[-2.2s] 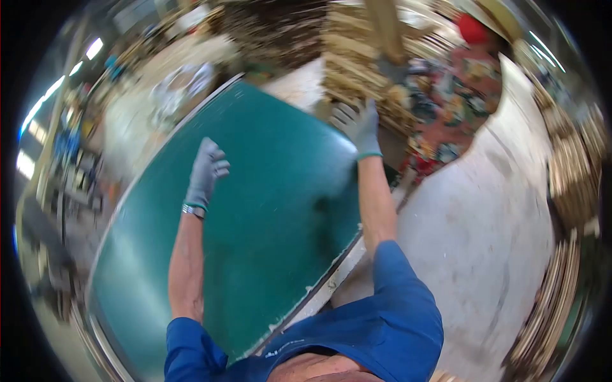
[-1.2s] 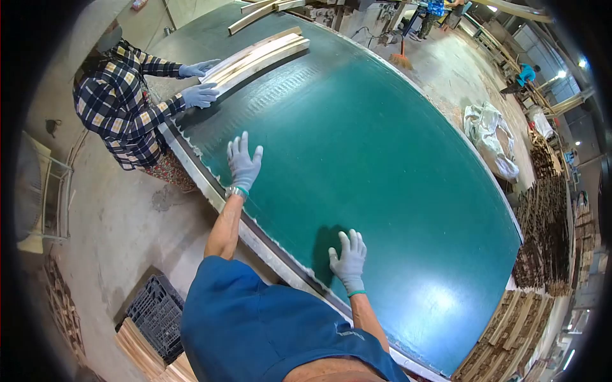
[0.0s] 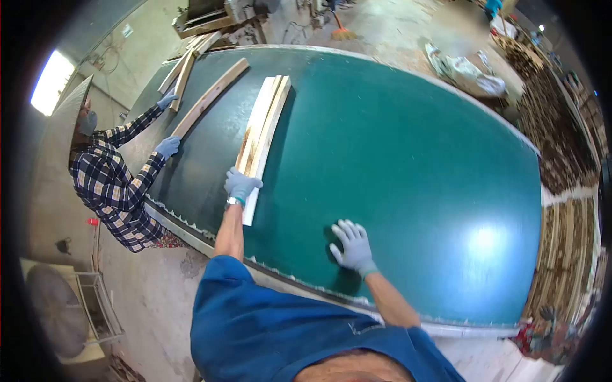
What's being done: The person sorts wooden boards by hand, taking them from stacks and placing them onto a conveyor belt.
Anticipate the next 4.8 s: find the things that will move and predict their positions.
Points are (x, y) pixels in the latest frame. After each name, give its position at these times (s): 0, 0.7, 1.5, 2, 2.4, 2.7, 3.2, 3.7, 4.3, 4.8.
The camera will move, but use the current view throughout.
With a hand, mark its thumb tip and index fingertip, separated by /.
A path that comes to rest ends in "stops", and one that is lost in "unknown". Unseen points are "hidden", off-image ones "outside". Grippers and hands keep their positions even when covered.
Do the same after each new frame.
bundle of pale wooden boards: (260, 138) (513, 275) (569, 305) hidden hidden hidden hidden hidden hidden hidden
left hand: (260, 186)/(235, 172) (478, 303)/(482, 262) (588, 282)/(584, 261) (382, 240)/(362, 220) (257, 255)/(237, 245) (249, 263)/(235, 251) (241, 262)/(229, 248) (228, 253)/(218, 241) (209, 236)/(200, 224) (182, 169)/(170, 159)
right hand: (334, 246)/(336, 227) (494, 267)/(484, 256) (562, 313)/(568, 300) (528, 273)/(523, 270) (325, 270)/(332, 248) (305, 275)/(306, 257) (308, 276)/(308, 259) (304, 270)/(306, 254) unknown

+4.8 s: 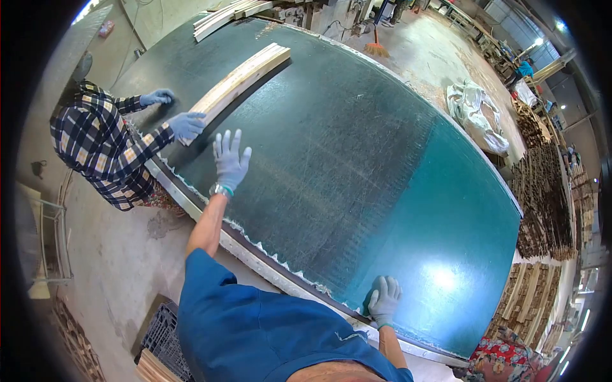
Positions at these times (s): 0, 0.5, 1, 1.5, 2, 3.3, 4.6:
bundle of pale wooden boards: (234, 84) (274, 104) (293, 163) (428, 303) (506, 375) hidden hidden
left hand: (248, 150)/(236, 131) (227, 149)/(222, 116) (266, 195)/(250, 168) (355, 289)/(354, 271) (500, 350)/(502, 324) (269, 219)/(257, 199) (188, 160)/(176, 146)
right hand: (376, 292)/(382, 279) (376, 291)/(382, 279) (340, 266)/(355, 254) (378, 272)/(374, 257) (486, 339)/(489, 325) (332, 257)/(351, 241) (291, 243)/(302, 227)

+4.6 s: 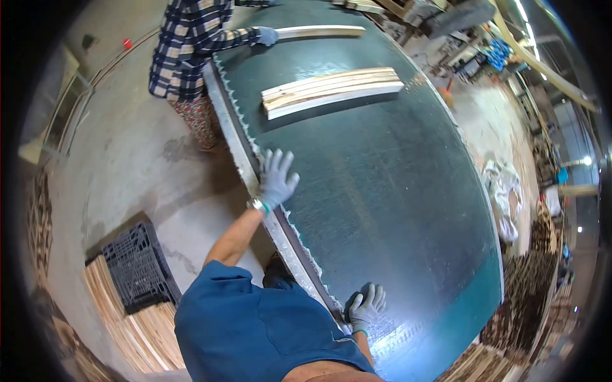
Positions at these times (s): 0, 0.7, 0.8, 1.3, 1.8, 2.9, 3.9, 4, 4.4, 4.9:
bundle of pale wooden boards: (332, 90) (353, 112) (358, 149) (425, 314) outside outside hidden hidden hidden hidden
bundle of pale wooden boards: hidden hidden hidden hidden hidden hidden (311, 46) (311, 45) (316, 46) (339, 101)
left hand: (296, 177)/(289, 154) (304, 147)/(302, 117) (301, 182)/(304, 153) (362, 311)/(392, 277) outside (317, 252)/(320, 235) (290, 95)/(287, 70) (283, 77)/(279, 51) (274, 69)/(279, 43) (297, 133)/(299, 103)
right hand: (360, 296)/(372, 286) (353, 244)/(368, 236) (351, 220)/(355, 215) (413, 312)/(416, 292) outside (383, 324)/(396, 323) (339, 259)/(354, 252) (339, 258)/(353, 252) (342, 257)/(356, 249) (330, 158)/(336, 162)

